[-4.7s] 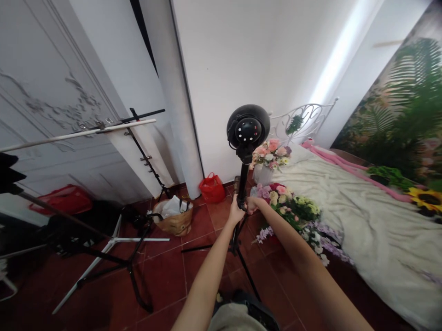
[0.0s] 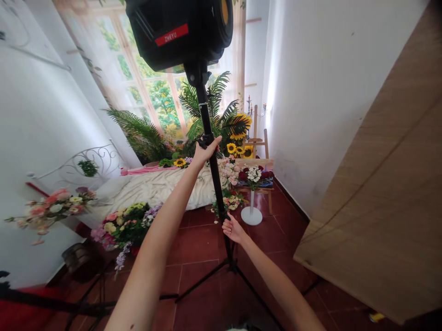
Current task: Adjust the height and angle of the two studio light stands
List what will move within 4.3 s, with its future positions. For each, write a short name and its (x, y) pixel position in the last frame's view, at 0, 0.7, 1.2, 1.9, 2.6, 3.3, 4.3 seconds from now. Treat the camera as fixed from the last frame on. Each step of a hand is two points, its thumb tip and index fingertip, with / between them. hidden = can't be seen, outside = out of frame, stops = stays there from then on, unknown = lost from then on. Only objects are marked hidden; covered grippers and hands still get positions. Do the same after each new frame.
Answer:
black light stand with red-labeled studio light: (214, 170) (214, 171) (217, 185) (219, 197) stops
left hand: (222, 138)/(218, 146) (225, 135)/(220, 145) (227, 177)/(223, 184) (228, 197)/(224, 199) stops
right hand: (228, 213)/(233, 224) (227, 215)/(233, 223) (230, 220)/(230, 219) (225, 221)/(232, 219) (227, 217)/(229, 225) (230, 216)/(228, 229) (228, 224)/(233, 224)

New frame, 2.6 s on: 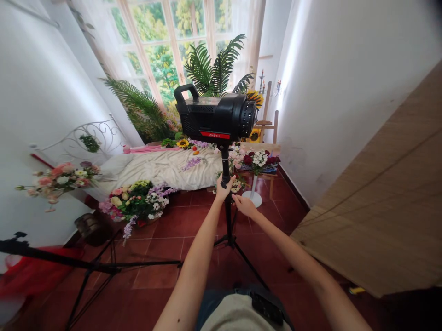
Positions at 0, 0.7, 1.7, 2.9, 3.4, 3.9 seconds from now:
black light stand with red-labeled studio light: (226, 179) (227, 178) (227, 178) (227, 164) hidden hidden
left hand: (237, 177)/(232, 180) (238, 178)/(233, 181) (238, 179)/(233, 181) (161, 260)/(164, 266) outside outside
right hand: (233, 196)/(234, 204) (236, 195)/(233, 207) (234, 202)/(239, 203) (222, 206)/(228, 208) unknown

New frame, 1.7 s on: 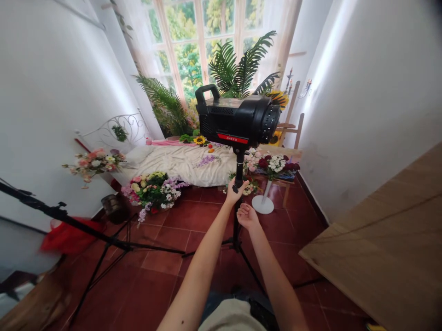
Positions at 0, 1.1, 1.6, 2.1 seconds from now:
black light stand with red-labeled studio light: (239, 180) (241, 165) hidden hidden
left hand: (249, 182)/(244, 184) (168, 247)/(170, 253) (74, 291)/(83, 295) (21, 309)/(37, 311)
right hand: (242, 205)/(248, 207) (230, 206)/(236, 210) unknown

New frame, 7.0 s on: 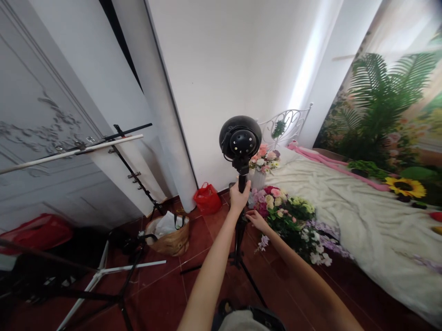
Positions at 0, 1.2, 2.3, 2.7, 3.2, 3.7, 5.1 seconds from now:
black light stand with round lamp head: (242, 184) (240, 174) (244, 153) stops
right hand: (246, 215)/(248, 214) (231, 204)/(235, 208) (247, 189)/(247, 176) (255, 225)/(248, 217) (256, 211)/(252, 212) (247, 210)/(248, 214) (247, 219)/(247, 218)

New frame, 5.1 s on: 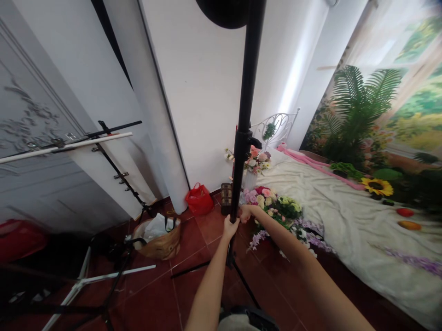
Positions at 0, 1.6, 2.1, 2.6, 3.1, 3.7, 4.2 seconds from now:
left hand: (239, 218)/(237, 220) (244, 214)/(242, 218) (252, 264)/(247, 263) outside unknown
right hand: (241, 220)/(242, 218) (244, 211)/(245, 219) unknown

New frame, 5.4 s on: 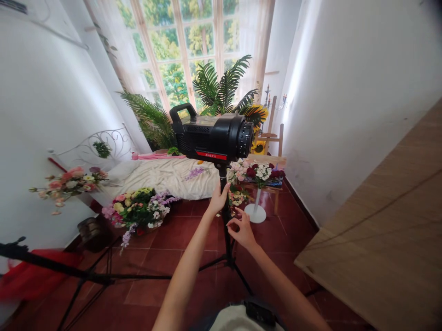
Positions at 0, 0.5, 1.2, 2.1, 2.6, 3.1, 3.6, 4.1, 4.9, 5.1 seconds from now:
black light stand with red-labeled studio light: (224, 193) (224, 193) (222, 157) (220, 136) stops
left hand: (229, 184)/(230, 186) (215, 198)/(214, 196) (233, 195)/(230, 201) stops
right hand: (231, 227)/(230, 225) (216, 206)/(219, 205) (208, 159)/(213, 163) (235, 201)/(237, 205) (231, 215)/(230, 222) (233, 212)/(231, 221) (232, 220)/(232, 223) (229, 215)/(233, 223) (232, 214)/(228, 222) (234, 213)/(231, 223)

